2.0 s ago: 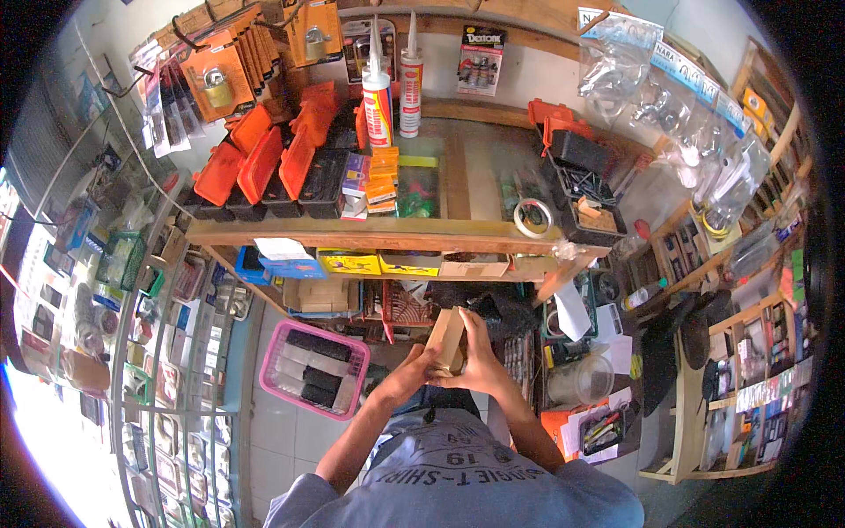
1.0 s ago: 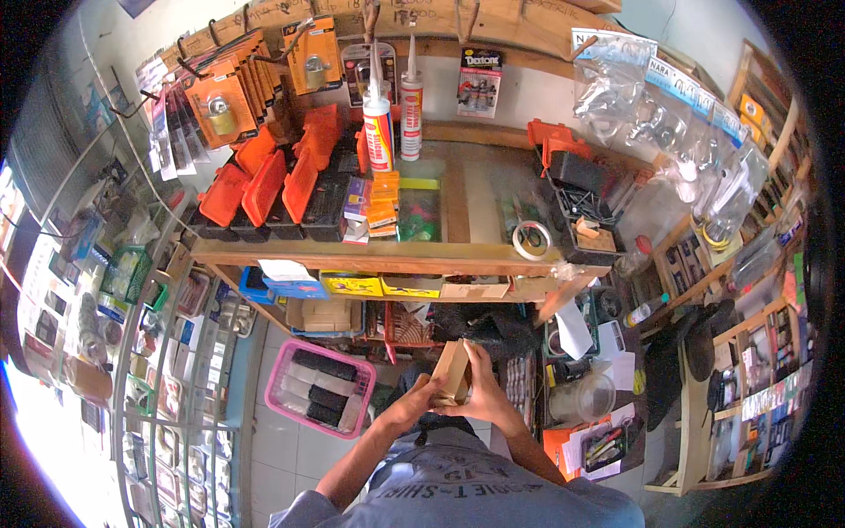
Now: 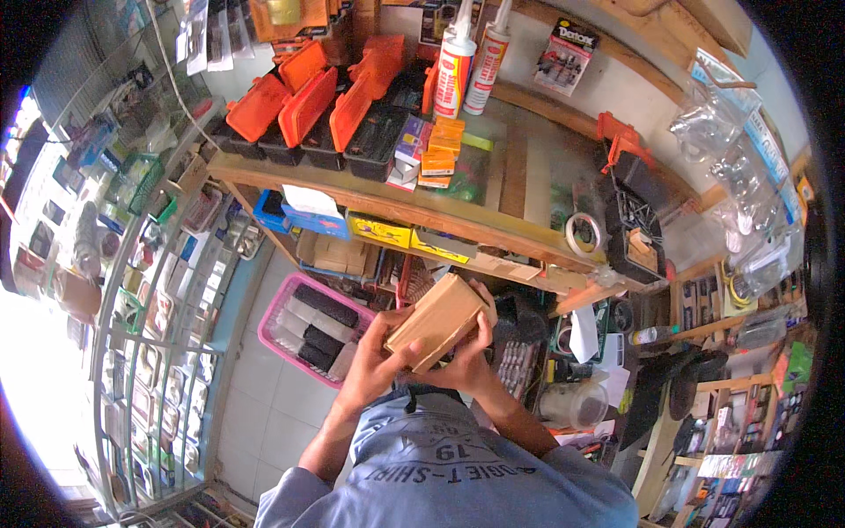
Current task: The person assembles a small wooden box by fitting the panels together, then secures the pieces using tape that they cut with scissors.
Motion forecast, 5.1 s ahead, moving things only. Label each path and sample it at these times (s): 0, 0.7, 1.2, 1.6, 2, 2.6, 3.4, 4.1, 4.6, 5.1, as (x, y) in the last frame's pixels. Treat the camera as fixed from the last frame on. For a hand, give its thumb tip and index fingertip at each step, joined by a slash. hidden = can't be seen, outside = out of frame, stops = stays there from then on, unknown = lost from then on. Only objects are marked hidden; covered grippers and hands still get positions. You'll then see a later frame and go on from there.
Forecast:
small brown cardboard box: (438, 321) (427, 355) (477, 289) (511, 178) (499, 178) (507, 176) stops
roll of clear tape: (584, 234) (584, 234) (584, 234) (584, 234) (584, 234) (585, 234) (444, 345) (417, 407) (426, 428) (418, 421)
black-handled scissors: (581, 211) (581, 211) (581, 211) (581, 211) (581, 211) (581, 211) (581, 211) (581, 211) (581, 211) (597, 227)
left hand: (423, 347)/(412, 314) (408, 386)/(415, 344) (420, 334)/(413, 275) (404, 316)/(405, 289) (391, 346)/(390, 326) (383, 355)/(381, 336) (439, 347)/(443, 321) (425, 394)/(433, 384) (430, 417)/(442, 404) (426, 401)/(431, 400)
right hand: (410, 366)/(482, 311) (450, 380)/(454, 330) (493, 314)/(514, 276) (516, 195)/(540, 173) (503, 204)/(526, 177) (576, 255)/(586, 239) (443, 367)/(448, 351) (504, 318)/(509, 305) (574, 223)/(587, 217) (593, 248)/(605, 229)

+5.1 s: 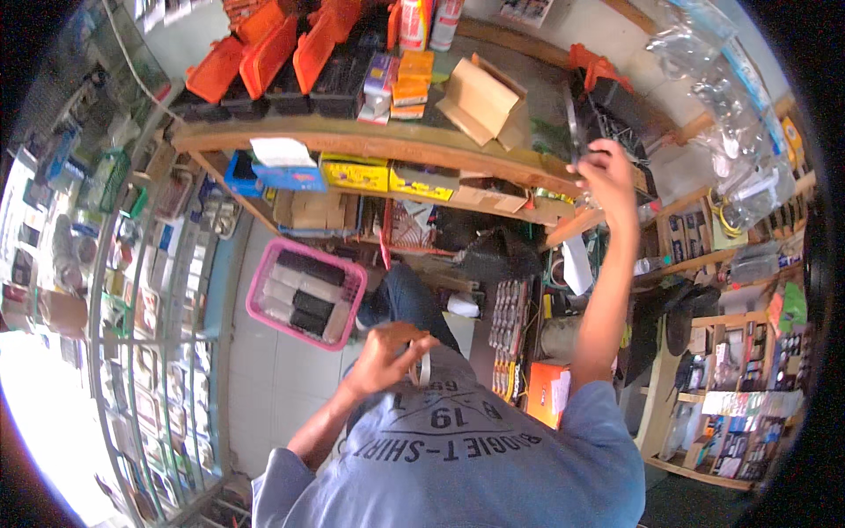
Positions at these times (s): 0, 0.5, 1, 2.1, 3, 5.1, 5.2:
roll of clear tape: (421, 367) (411, 356) (404, 359) (391, 352) (405, 339) (524, 155) (534, 152)
black-handled scissors: (577, 143) (491, 314) (460, 352) (432, 336) (554, 213) (566, 135) (566, 135)
left hand: (425, 344)/(430, 343) (349, 309)/(430, 336) (341, 299)/(429, 340) (321, 289)/(415, 328) (422, 351)/(398, 291) (512, 234)/(499, 161) (514, 232)/(500, 160)
right hand: (576, 165)/(585, 146) (502, 327)/(480, 298) (492, 372)/(466, 341) (460, 361)/(435, 327) (549, 246)/(563, 210) (535, 181)/(534, 166) (540, 175)/(538, 160)

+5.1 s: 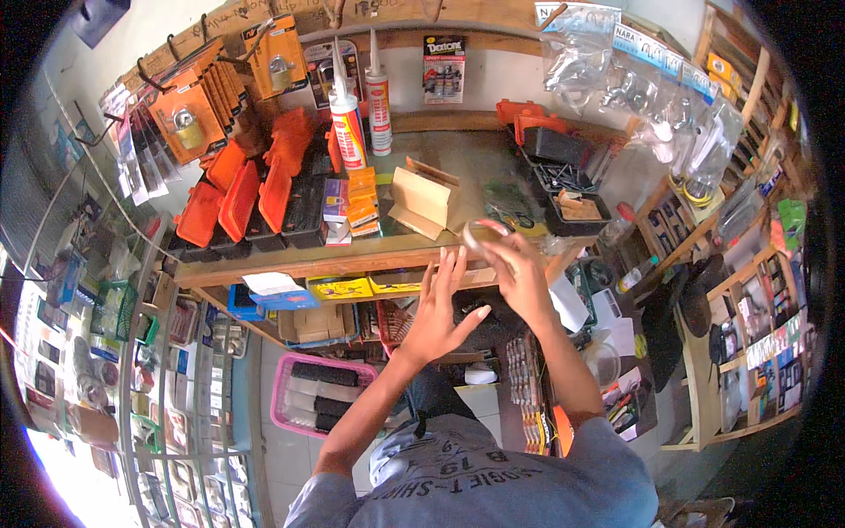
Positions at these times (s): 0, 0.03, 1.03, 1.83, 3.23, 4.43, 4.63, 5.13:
roll of clear tape: (477, 240) (486, 234) (499, 213) stops
left hand: (484, 311)/(455, 254) (486, 308)/(457, 252) (442, 312)/(454, 259) (450, 243)/(431, 196) (448, 226)/(443, 202) stops
right hand: (496, 257)/(491, 245) (499, 250)/(493, 238) (464, 272)/(465, 246) (467, 165)/(471, 154) (449, 196)/(451, 177) (458, 195)/(455, 174) stops

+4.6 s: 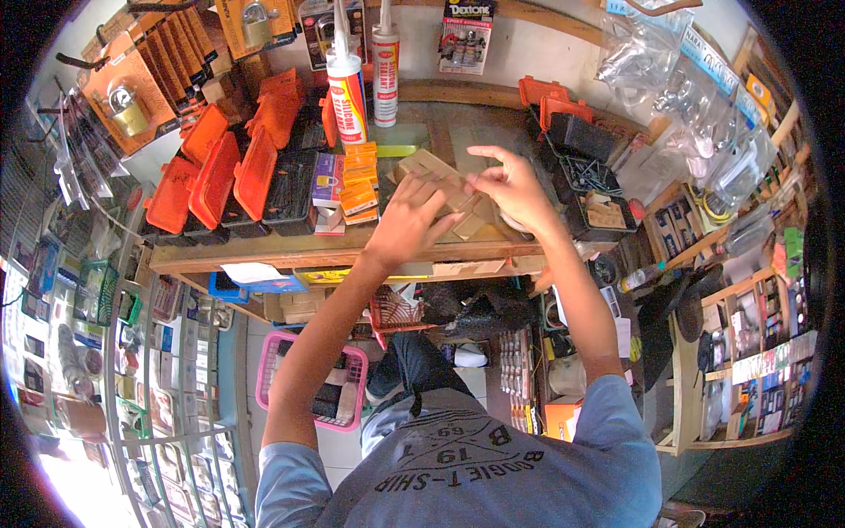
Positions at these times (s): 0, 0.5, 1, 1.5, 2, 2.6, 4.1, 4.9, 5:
small brown cardboard box: (444, 190) (442, 190) (441, 190) (441, 192) (442, 192) (441, 192) (440, 190) (507, 264) (509, 322)
left hand: (456, 217)/(453, 187) (458, 218)/(457, 190) (458, 218)/(458, 194) (457, 217)/(457, 189) (458, 216)/(454, 195) (458, 217)/(456, 197) (457, 222)/(458, 196) (481, 288)/(472, 236) (484, 359)/(478, 296)
right hand: (470, 179)/(468, 154) (466, 184)/(466, 157) (468, 184)/(467, 158) (464, 183)/(465, 157) (468, 183)/(468, 157) (471, 171)/(482, 136) (519, 193)/(524, 173) (536, 322)/(507, 275) (529, 347)/(479, 290)

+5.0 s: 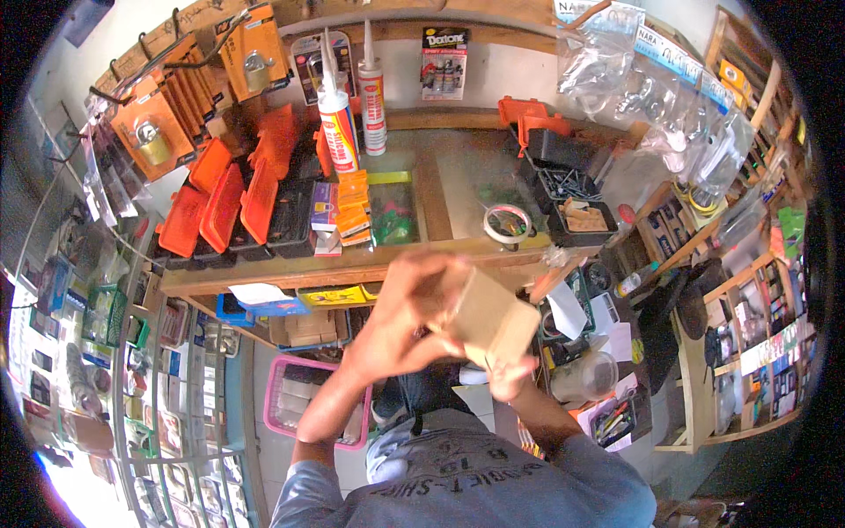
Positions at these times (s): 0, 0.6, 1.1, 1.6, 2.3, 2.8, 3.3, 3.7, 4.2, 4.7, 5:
small brown cardboard box: (486, 317) (446, 379) (431, 388) (415, 393) (430, 396) (430, 392) (457, 370) (484, 373) (440, 233) (418, 208) (420, 206)
left hand: (468, 354)/(458, 296) (456, 469)/(432, 403) (436, 484)/(415, 428) (426, 489)/(411, 445) (437, 512)/(413, 451) (440, 486)/(417, 433) (434, 413)/(435, 366) (459, 422)/(476, 368) (434, 246)/(428, 171) (434, 190)/(417, 174) (442, 187)/(412, 161)
right hand: (516, 346)/(469, 299) (475, 369)/(402, 325) (495, 415)/(410, 372) (536, 420)/(434, 382) (547, 426)/(439, 391) (546, 418)/(436, 387) (558, 399)/(445, 367) (577, 382)/(474, 355) (529, 295)/(487, 283) (520, 339)/(497, 329) (520, 293)/(513, 278)

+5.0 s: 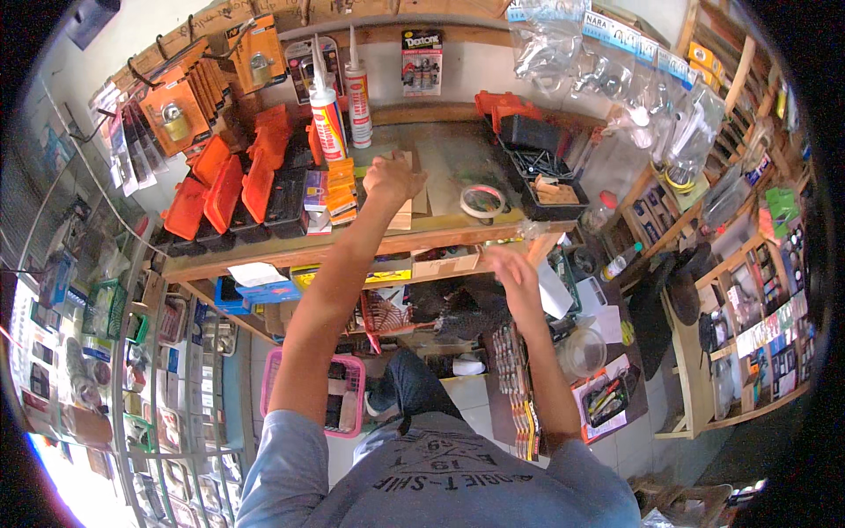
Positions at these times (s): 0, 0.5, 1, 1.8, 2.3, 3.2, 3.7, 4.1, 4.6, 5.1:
roll of clear tape: (482, 201) (485, 202) (432, 277) (408, 337) (419, 436) (412, 448) (397, 438) (386, 431) stops
black-handled scissors: (478, 194) (478, 194) (478, 194) (478, 194) (478, 194) (489, 197) (502, 202) (475, 280) (438, 395) (415, 407)
left hand: (422, 173)/(394, 152) (416, 231)/(402, 199) (418, 288)/(406, 239) (399, 327)/(398, 317) (417, 419)/(414, 409) (414, 428)/(406, 425) (392, 419)/(395, 411) (324, 400)/(393, 406) (315, 387)/(403, 406) (309, 387)/(402, 407)
right hand: (496, 261)/(490, 250) (486, 218)/(487, 207) (439, 313)/(444, 298) (413, 363)/(419, 347) (457, 433)/(448, 421) (501, 205)/(498, 189) (521, 214)/(518, 198) (486, 313)/(463, 281) (478, 392)/(442, 383) (453, 413)/(418, 395)

